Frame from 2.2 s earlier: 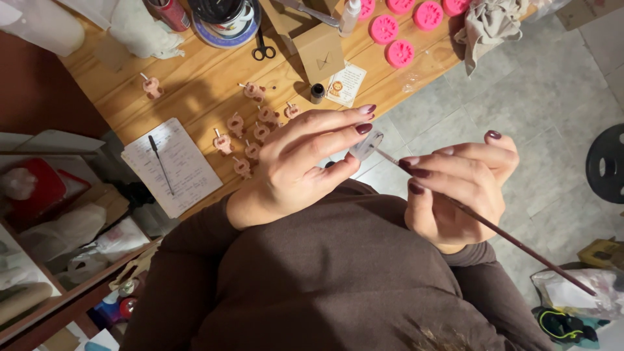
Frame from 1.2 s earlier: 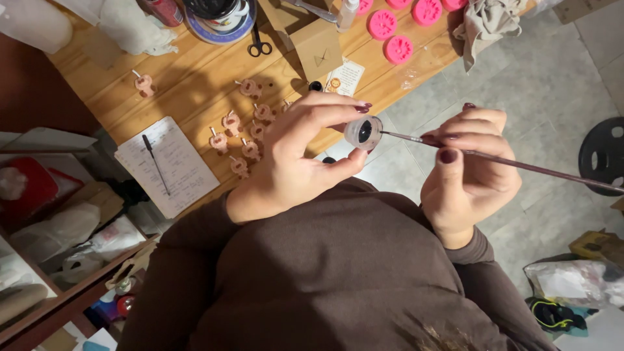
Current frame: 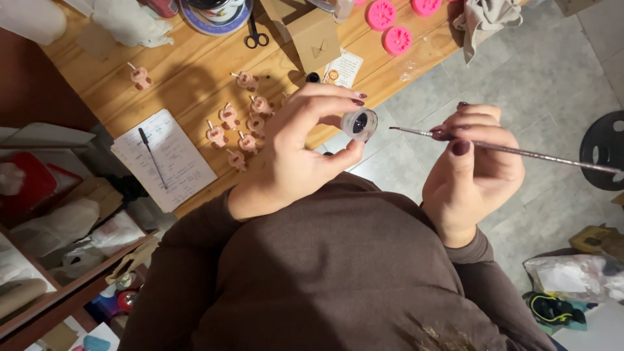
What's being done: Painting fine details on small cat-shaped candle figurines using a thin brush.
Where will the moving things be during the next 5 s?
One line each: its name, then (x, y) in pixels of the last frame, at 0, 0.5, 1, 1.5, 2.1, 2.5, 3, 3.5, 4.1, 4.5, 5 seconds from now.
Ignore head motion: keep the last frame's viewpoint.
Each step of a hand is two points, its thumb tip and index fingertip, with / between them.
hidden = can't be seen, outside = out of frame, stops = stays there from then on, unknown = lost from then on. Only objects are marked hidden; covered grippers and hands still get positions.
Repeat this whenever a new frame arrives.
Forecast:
thin paintbrush: (505, 149) (505, 150) (456, 151) (401, 141) (442, 129) (440, 187) (461, 261) (456, 239) (428, 243) (422, 235) (417, 235)
small clear pot of black paint: (360, 123) (298, 108) (177, 235) stops
pink cat-shaped candle: (246, 82) (246, 82) (246, 82) (170, 128) (117, 155) (218, 228) (291, 230) (295, 219) (295, 207) (287, 206) (288, 208)
left hand: (363, 136)/(355, 105) (340, 121)/(332, 110) (296, 132)/(285, 123) (234, 115)/(202, 109) (231, 101)/(199, 91) (302, 190)/(242, 163) (310, 236)/(260, 231) (312, 235)/(254, 221) (278, 216)/(254, 219) (265, 212)/(241, 206) (265, 214)/(240, 209)
right hand: (455, 140)/(459, 133) (477, 144)/(480, 136) (440, 153)/(446, 145) (379, 146)/(391, 137) (430, 133)/(428, 130) (385, 194)/(402, 159) (399, 250)/(430, 220) (398, 239)/(428, 211) (372, 238)/(404, 213) (368, 229)/(395, 203) (361, 227)/(388, 203)

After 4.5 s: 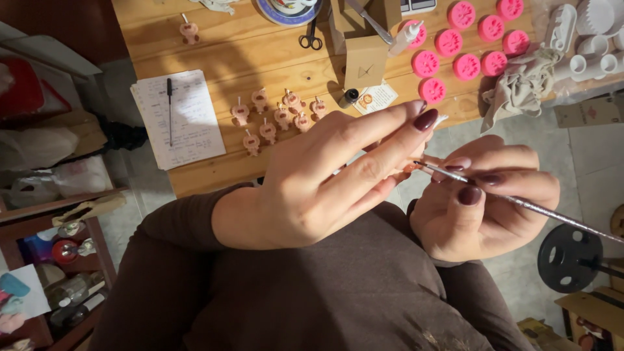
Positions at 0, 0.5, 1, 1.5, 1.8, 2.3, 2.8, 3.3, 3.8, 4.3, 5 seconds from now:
thin paintbrush: (520, 202) (515, 201) (514, 202) (525, 251) (485, 273) (469, 288) (473, 288) (474, 287) (475, 286) (484, 291) (471, 273)
pink cat-shaped candle: (406, 156) (404, 159) (403, 158) (396, 156) (399, 161) (400, 176) (404, 177) (405, 177) (406, 177) (404, 172) (398, 167)
left hand: (375, 160)/(411, 127) (373, 162)/(410, 128) (369, 161)/(408, 129) (382, 151)/(405, 123) (389, 169)/(407, 146) (399, 193)/(411, 179) (409, 195)/(410, 158) (412, 195)/(411, 159) (411, 196)/(411, 160) (407, 198)/(412, 155) (405, 182)/(413, 162)
right hand: (473, 189)/(493, 179) (467, 187)/(487, 178) (467, 187)/(487, 178) (491, 236)/(511, 225) (447, 237)/(470, 246) (438, 260)/(448, 266) (442, 257)/(450, 264) (441, 254)/(453, 262) (440, 251)/(450, 264) (458, 258)/(474, 263) (445, 237)/(464, 245)

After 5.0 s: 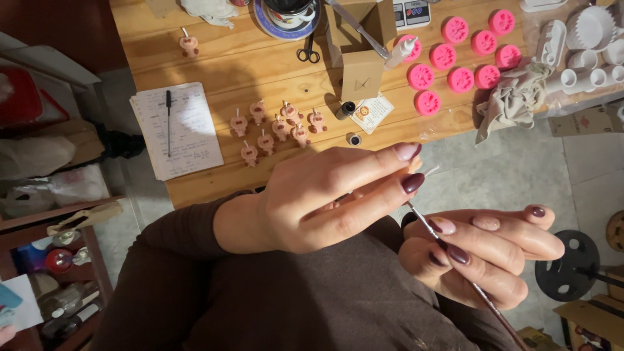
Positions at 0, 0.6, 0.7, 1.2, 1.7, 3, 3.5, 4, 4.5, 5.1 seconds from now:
thin paintbrush: (469, 279) (467, 277) (469, 279) (480, 275) (476, 273) (476, 275) (475, 274) (475, 275) (536, 207) (471, 173)
pink cat-shaped candle: (398, 175) (395, 175) (396, 174) (397, 180) (397, 184) (399, 188) (399, 187) (399, 187) (393, 178) (340, 158)
left hand: (404, 190)/(412, 171) (403, 191)/(414, 178) (406, 194)/(403, 158) (404, 210)/(399, 157) (410, 199)/(405, 160) (397, 175)/(409, 164) (399, 178)/(410, 164) (395, 177)/(409, 165) (407, 202)/(401, 146) (344, 173)/(342, 146)
right hand: (443, 243)/(462, 251) (440, 246)/(458, 251) (446, 253)/(462, 256) (456, 243)/(473, 249) (455, 233)/(469, 246) (451, 241)/(468, 252) (450, 242)/(466, 250) (449, 242)/(467, 252) (509, 208)/(512, 190) (448, 161)/(447, 164)

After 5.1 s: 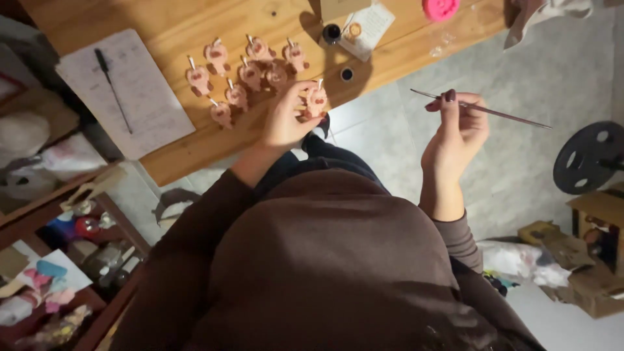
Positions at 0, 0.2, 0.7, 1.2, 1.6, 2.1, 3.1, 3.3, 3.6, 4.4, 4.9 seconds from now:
thin paintbrush: (481, 108) (462, 98) (462, 83) (465, 70) (436, 69) (432, 78) outside outside outside outside outside
left hand: (324, 118)/(316, 85) (328, 107)/(318, 81) (327, 102)/(316, 76) (324, 105)/(311, 77) (353, 88)/(345, 65) (301, 80)/(288, 69) (122, 36)/(110, 27) (117, 29)/(101, 9) (115, 27)/(100, 9) (119, 27)/(104, 16) (120, 28)/(105, 19)
right hand: (450, 95)/(451, 97) (429, 90)/(430, 93) (426, 80)/(429, 83) (428, 69)/(430, 71) (399, 72)/(402, 75) (396, 81)/(399, 80) outside outside outside outside outside

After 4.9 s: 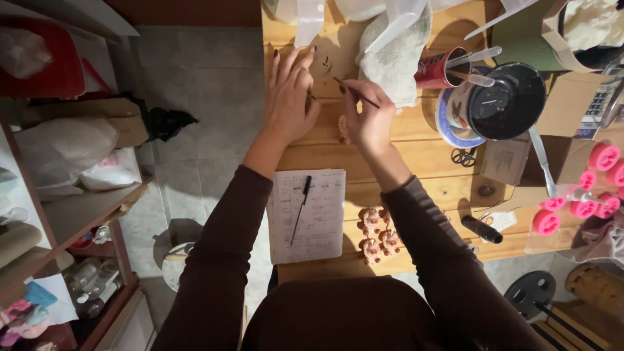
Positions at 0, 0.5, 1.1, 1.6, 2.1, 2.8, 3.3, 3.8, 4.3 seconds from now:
thin paintbrush: (356, 94) (437, 176) (554, 336) (519, 286) (491, 261) outside outside outside outside
small clear pot of black paint: (481, 249) (481, 249) (481, 249) (481, 249) (481, 249) (505, 345) outside outside outside
left hand: (312, 98)/(307, 89) (319, 110)/(313, 102) (409, 274)/(410, 273) (439, 300)/(437, 296) (442, 300)/(442, 295) outside/(515, 331) outside outside outside
right hand: (350, 87)/(350, 81) (454, 177)/(441, 171) (532, 327)/(535, 325) (507, 277)/(511, 278) (464, 258)/(497, 258) outside outside outside outside

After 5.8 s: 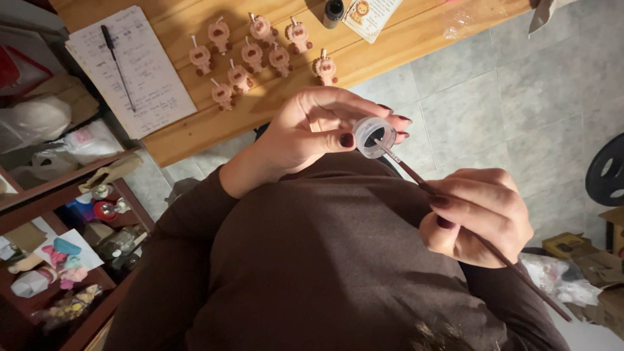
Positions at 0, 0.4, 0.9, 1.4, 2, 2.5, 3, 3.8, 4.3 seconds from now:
thin paintbrush: (470, 228) (473, 228) (475, 228) (506, 128) (478, 200) (471, 207) (550, 165) (558, 156) (526, 147)
small clear pot of black paint: (374, 137) (375, 138) (375, 139) (369, 125) (366, 130) (370, 136) (361, 74) (359, 66) (359, 66)
left hand: (350, 142)/(378, 119) (352, 145)/(378, 119) (357, 145)/(378, 120) (351, 135)/(361, 117) (352, 148)/(366, 110) (353, 149)/(370, 114) (361, 91)/(368, 57) (358, 76)/(358, 40) (321, 112)/(303, 100)
right hand: (438, 199)/(449, 197) (436, 199)/(450, 196) (438, 197)/(450, 196) (520, 126)/(499, 132) (459, 193)/(465, 182) (435, 183)/(446, 177) (555, 166)/(554, 156) (555, 150)/(559, 144) (511, 133)/(529, 134)

